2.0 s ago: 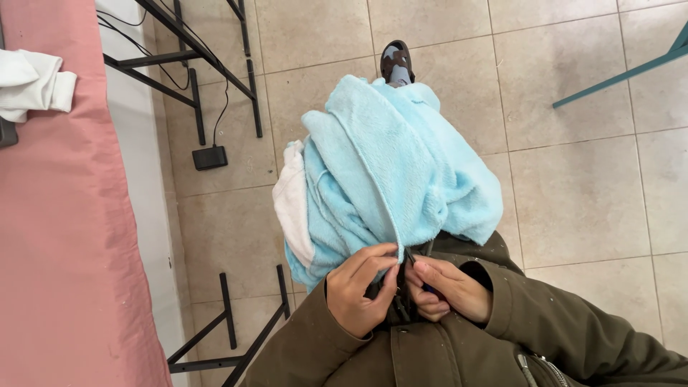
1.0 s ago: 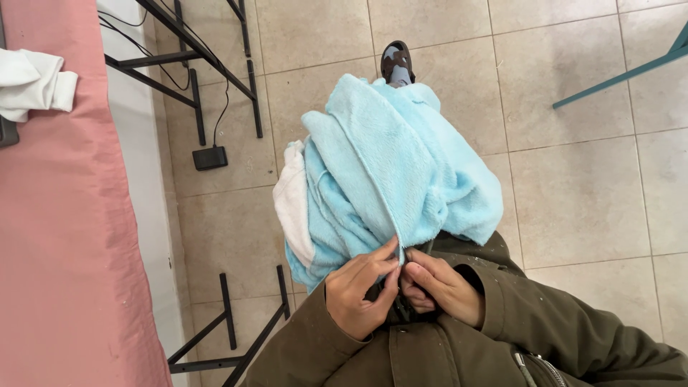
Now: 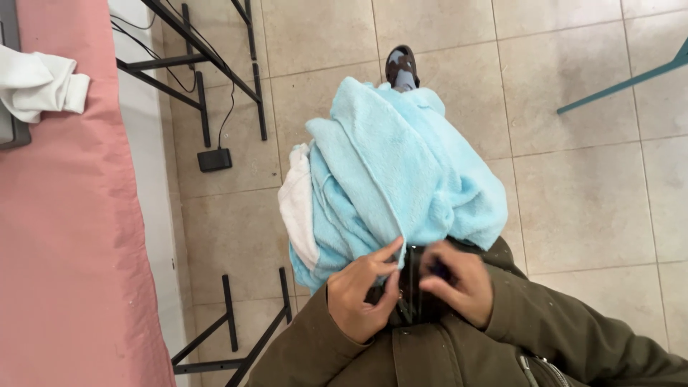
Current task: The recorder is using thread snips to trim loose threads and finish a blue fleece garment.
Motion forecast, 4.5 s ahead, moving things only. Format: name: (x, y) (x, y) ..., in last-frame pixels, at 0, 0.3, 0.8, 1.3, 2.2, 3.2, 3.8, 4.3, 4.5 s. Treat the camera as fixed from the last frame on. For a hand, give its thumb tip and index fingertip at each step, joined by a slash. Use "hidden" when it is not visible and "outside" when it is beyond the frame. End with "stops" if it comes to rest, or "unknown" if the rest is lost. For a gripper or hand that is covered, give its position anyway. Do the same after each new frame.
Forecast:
light blue fleece garment: (393, 178) (392, 181) (387, 177) (398, 173) (387, 170) (384, 169) (378, 169) (382, 187) (381, 185)
blue-handled thread snips: (439, 271) (419, 243) (438, 252) (410, 265) (414, 270) (406, 260) (437, 266) (444, 251) (456, 149)
left hand: (397, 274)/(390, 267) (383, 271)/(378, 264) (401, 253)/(395, 247) (396, 257)/(396, 242) (388, 262)/(396, 241) (378, 271)/(389, 246) (369, 262)/(367, 258) (368, 260)/(373, 256) (334, 159)/(319, 176)
right hand: (421, 284)/(427, 269) (420, 239)/(415, 224) (430, 263)/(433, 242) (411, 272)/(409, 287) (416, 252)/(415, 277) (407, 244)/(398, 272) (410, 282)/(421, 261) (433, 268)/(431, 249) (436, 147)/(435, 146)

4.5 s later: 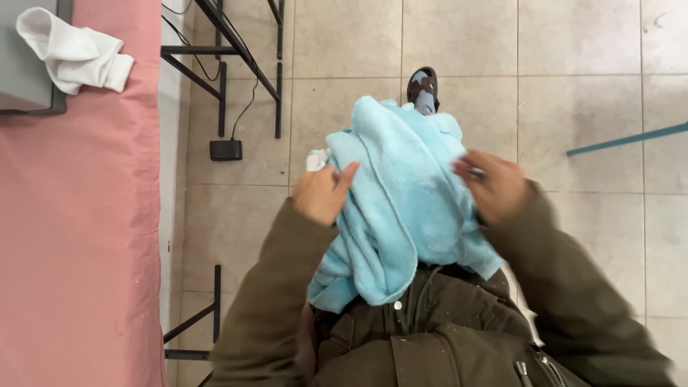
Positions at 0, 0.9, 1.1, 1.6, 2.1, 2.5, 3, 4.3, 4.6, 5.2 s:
light blue fleece garment: (398, 199) (414, 180) (423, 182) (423, 186) (415, 184) (411, 180) (407, 178) (405, 183) (404, 183) (406, 193)
blue-handled thread snips: (477, 173) (435, 273) (428, 284) (421, 284) (417, 278) (415, 270) (414, 268) (410, 255) (409, 254) (432, 236)
left hand: (354, 168)/(336, 183) (405, 252)/(401, 241) (408, 255)/(404, 245) (408, 259)/(407, 254) (408, 263)/(407, 254) (407, 264)/(406, 255) (401, 265)/(398, 258) (399, 277)/(396, 272) (399, 279)/(396, 274) (363, 252)/(365, 249)
right hand: (458, 169)/(456, 168) (442, 264)/(430, 283) (436, 271)/(417, 297) (426, 270)/(407, 285) (421, 265)/(405, 281) (420, 261)/(405, 279) (419, 257)/(403, 277) (414, 243)/(399, 269) (413, 243)/(401, 265) (415, 253)/(426, 230)

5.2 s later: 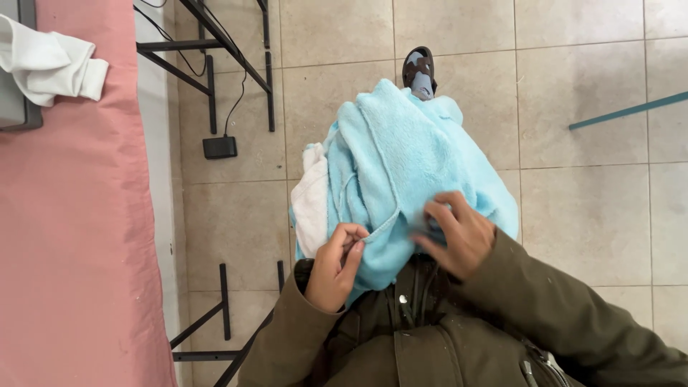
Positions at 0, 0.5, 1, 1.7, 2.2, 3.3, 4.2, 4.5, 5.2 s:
blue-handled thread snips: (432, 224) (452, 241) (419, 259) (411, 240) (408, 236) (404, 230) (476, 175) (495, 164) (421, 252)
left hand: (362, 244)/(364, 240) (411, 259)/(392, 233) (404, 228)/(401, 221) (400, 232)/(398, 225) (398, 233)/(396, 226) (389, 243)/(388, 237) (372, 170)/(357, 151) (415, 220)/(403, 200) (410, 237)/(403, 234)
right hand: (415, 241)/(426, 218) (461, 243)/(444, 224) (415, 265)/(408, 273) (410, 248)/(395, 253) (414, 238)/(409, 257) (409, 231)/(411, 257) (456, 168)/(469, 160) (490, 168)/(491, 161) (426, 236)/(410, 251)

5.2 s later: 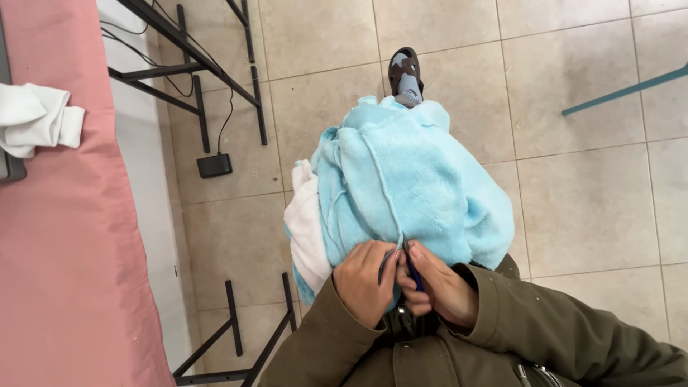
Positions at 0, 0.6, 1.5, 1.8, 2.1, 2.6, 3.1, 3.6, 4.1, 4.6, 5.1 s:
light blue fleece garment: (398, 193) (395, 195) (398, 201) (396, 200) (392, 199) (393, 201) (390, 203) (388, 202) (404, 206) (412, 204) (418, 207)
blue-handled thread snips: (412, 267) (410, 255) (408, 260) (407, 252) (406, 248) (405, 243) (404, 240) (396, 228) (402, 229) (411, 234) (411, 248)
left hand: (396, 255)/(390, 253) (394, 264)/(393, 258) (388, 265)/(382, 267) (390, 269)/(384, 272) (388, 272)/(384, 273) (387, 278)/(385, 280) (393, 284)/(392, 285) (400, 295)/(397, 293) (373, 161)/(358, 149) (383, 202)/(382, 182) (371, 222)/(372, 206)
right hand: (415, 250)/(401, 266) (417, 244)/(406, 265) (412, 244)/(401, 269) (409, 236)/(400, 263) (408, 232)/(400, 257) (405, 227)/(402, 257) (403, 224)/(409, 259) (399, 218)/(410, 252) (406, 220)/(410, 250) (418, 237)/(416, 257) (414, 255)/(418, 271)

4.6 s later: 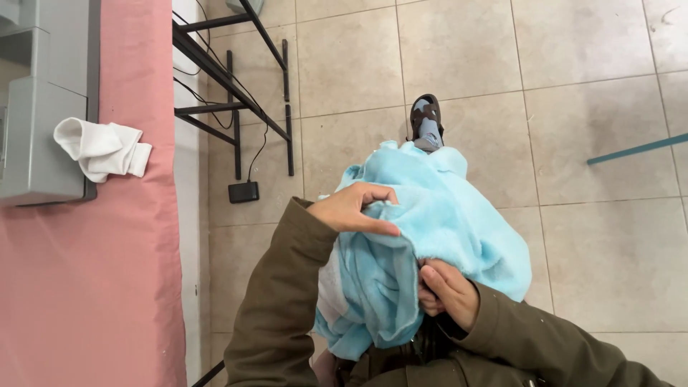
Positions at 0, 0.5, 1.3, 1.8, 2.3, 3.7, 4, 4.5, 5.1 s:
blue-handled thread snips: (421, 264) (421, 278) (421, 293) (416, 297) (414, 299) (416, 305) (416, 304) stops
left hand: (394, 233)/(394, 214) (383, 250)/(386, 236) (395, 292)/(401, 269) (404, 301)/(410, 262) (402, 305)/(399, 268) (400, 308)/(405, 258) (401, 307)/(404, 260) (399, 302)/(396, 273) (395, 297)/(393, 270)
right hand: (427, 268)/(425, 287) (424, 285)/(427, 302) (417, 299)/(418, 312) (425, 300)/(425, 320) (423, 299)/(429, 326) (425, 295)/(424, 325) (427, 294)/(425, 321) (426, 297)/(430, 326) (423, 304)/(417, 310)

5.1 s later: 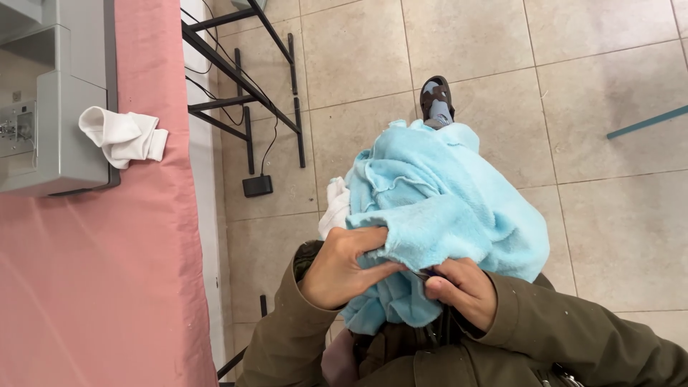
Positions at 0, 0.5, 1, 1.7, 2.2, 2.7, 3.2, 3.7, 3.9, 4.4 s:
light blue fleece garment: (435, 218) (433, 218) (435, 219) (437, 220) (438, 220) (437, 222) (438, 222) (425, 216) (421, 221) (427, 219)
blue-handled thread snips: (428, 273) (425, 270) (425, 267) (426, 271) (426, 274) (437, 263) (448, 251) (460, 239) (486, 214) (583, 121)
left hand: (405, 269)/(401, 242) (405, 274)/(400, 245) (407, 277)/(400, 243) (409, 273)/(414, 215) (414, 284)/(423, 214) (420, 293)/(427, 214) (421, 297)/(427, 214) (400, 286)/(411, 214) (349, 269)/(354, 219) (382, 247)/(375, 199)
right hand: (433, 277)/(428, 285) (433, 272)/(440, 299) (434, 268)/(444, 295) (437, 271)/(440, 293) (434, 271)/(439, 294) (434, 275)/(437, 297) (433, 271)/(450, 298) (448, 251)/(437, 220) (513, 178)/(512, 166) (532, 138)/(541, 125)

